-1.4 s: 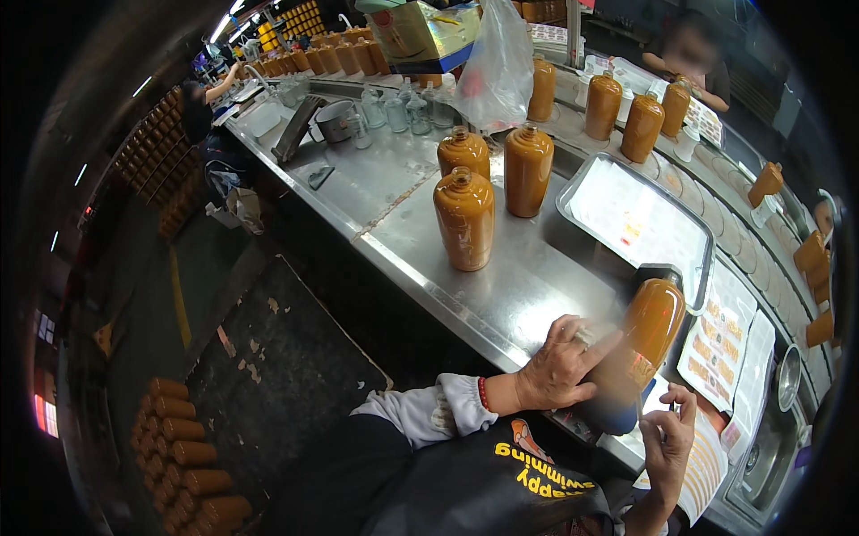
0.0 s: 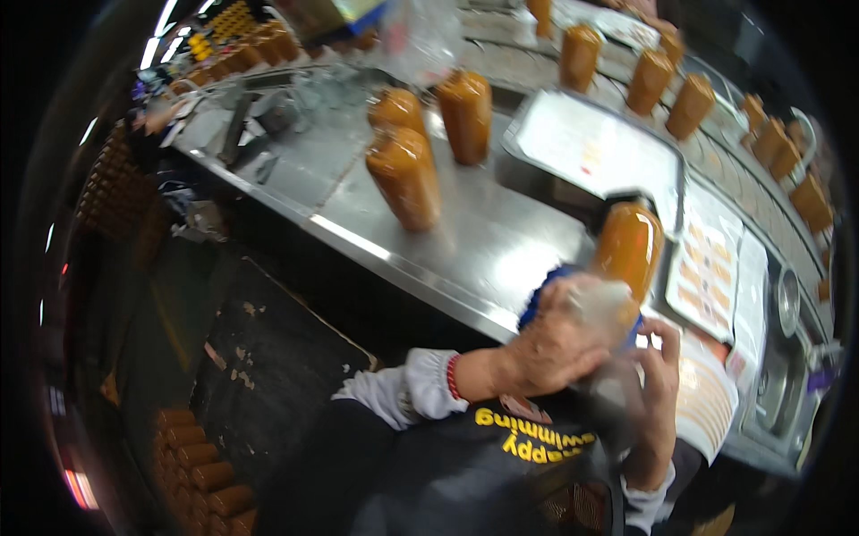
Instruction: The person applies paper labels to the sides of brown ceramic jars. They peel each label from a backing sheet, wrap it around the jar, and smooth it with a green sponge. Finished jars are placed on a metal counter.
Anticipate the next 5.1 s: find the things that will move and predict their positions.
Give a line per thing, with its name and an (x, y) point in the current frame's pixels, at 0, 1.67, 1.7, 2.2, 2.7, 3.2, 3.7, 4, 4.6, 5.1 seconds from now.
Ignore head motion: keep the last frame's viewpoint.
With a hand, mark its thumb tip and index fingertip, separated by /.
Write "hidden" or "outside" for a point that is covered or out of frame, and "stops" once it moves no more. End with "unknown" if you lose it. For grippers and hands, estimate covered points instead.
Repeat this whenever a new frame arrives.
thin gold label strip: hidden (599, 338) (599, 338) (602, 340) (603, 341) (600, 340) (606, 343) (608, 348) stops
left hand: (601, 355)/(598, 343) (578, 306)/(578, 267) (578, 306)/(578, 266) (592, 326)/(579, 268) (593, 326)/(581, 268) (555, 351)/(577, 336) (566, 349)/(584, 358) (566, 347)/(576, 364) stops
right hand: (618, 366)/(627, 364) (621, 347)/(630, 353) (621, 347)/(631, 353) (621, 347)/(630, 352) (614, 347)/(627, 352) (610, 347)/(628, 352) (613, 359)/(627, 357) (621, 360)/(630, 359) stops

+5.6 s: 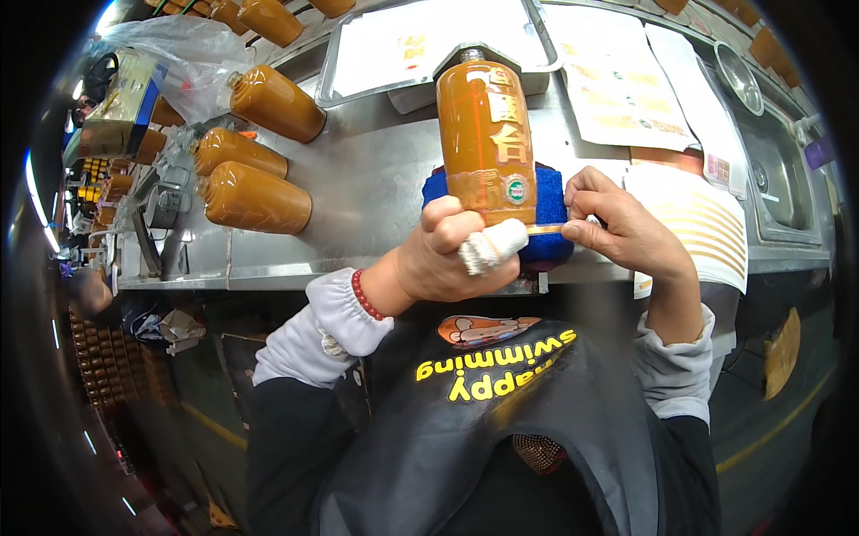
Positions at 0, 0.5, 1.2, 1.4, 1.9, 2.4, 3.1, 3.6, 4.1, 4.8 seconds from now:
thin gold label strip: (541, 229) (527, 229) (543, 226) (526, 228) (524, 228) (523, 229) (506, 230) (529, 227) (530, 230) (521, 229)
left hand: (487, 254)/(506, 264) (476, 253)/(494, 264) (487, 251)/(510, 260) (476, 251)/(496, 260) (477, 251)/(492, 265) (479, 253)/(492, 265) (475, 242)/(462, 202) (500, 255)/(508, 227) (475, 263)/(494, 268) (476, 258)/(489, 261)

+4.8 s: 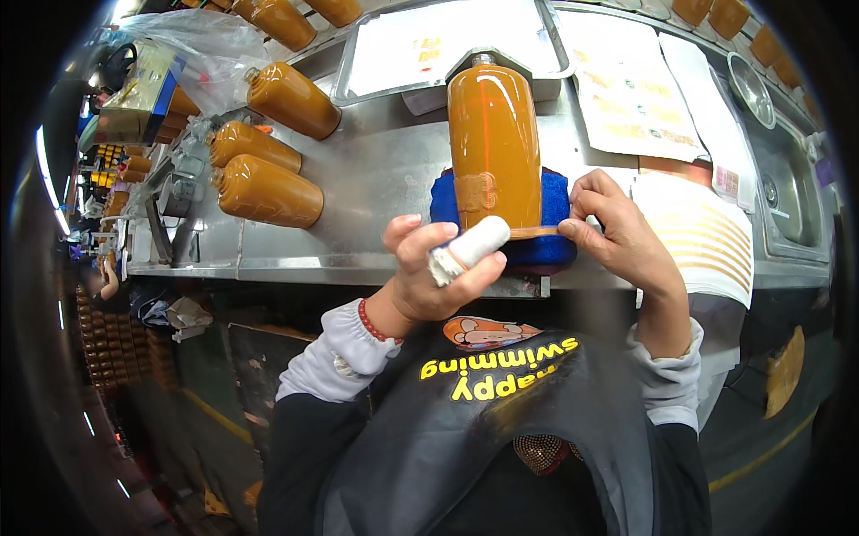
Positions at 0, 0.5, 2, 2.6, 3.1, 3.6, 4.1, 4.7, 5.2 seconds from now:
thin gold label strip: (529, 232) (524, 231) (500, 233) (505, 235) (506, 235) (507, 234) (522, 235) (524, 234) (504, 236)
left hand: (484, 258)/(495, 262) (500, 233)/(506, 210) (518, 228)/(478, 152) (476, 278)/(475, 243) (520, 241)/(542, 219) (498, 227)/(461, 155) (488, 259)/(507, 265) (480, 255)/(505, 256) (503, 242)/(495, 171)
right hand: (563, 229)/(581, 225) (554, 228)/(572, 224) (535, 238)/(541, 180) (535, 241)/(536, 186) (535, 239)/(538, 185) (525, 240)/(537, 176) (525, 241)/(541, 173) (548, 231)/(567, 168) (554, 218)/(553, 202)

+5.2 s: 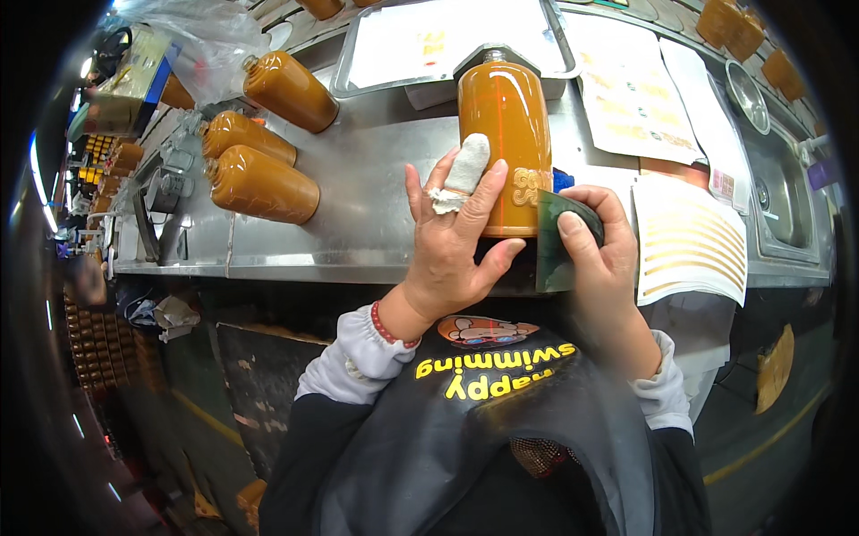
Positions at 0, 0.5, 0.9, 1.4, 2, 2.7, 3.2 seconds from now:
thin gold label strip: (511, 232) (506, 230) (504, 231) (510, 231) (506, 230) (494, 230) (505, 230)
dark green sponge scraper: (564, 239) (567, 236) (542, 241) (555, 242) (555, 245) (550, 246) (572, 239)
left hand: (509, 239)/(505, 166) (517, 229)/(506, 153) (491, 236)/(501, 168) (504, 231)/(503, 165) (510, 236)/(502, 163) (503, 239)/(456, 163) (497, 241)/(462, 168)
right hand: (562, 215)/(560, 199) (567, 216)/(561, 201) (543, 220)/(542, 201) (554, 220)/(553, 208) (554, 223)/(552, 210) (552, 227)/(550, 214) (571, 216)/(577, 208)

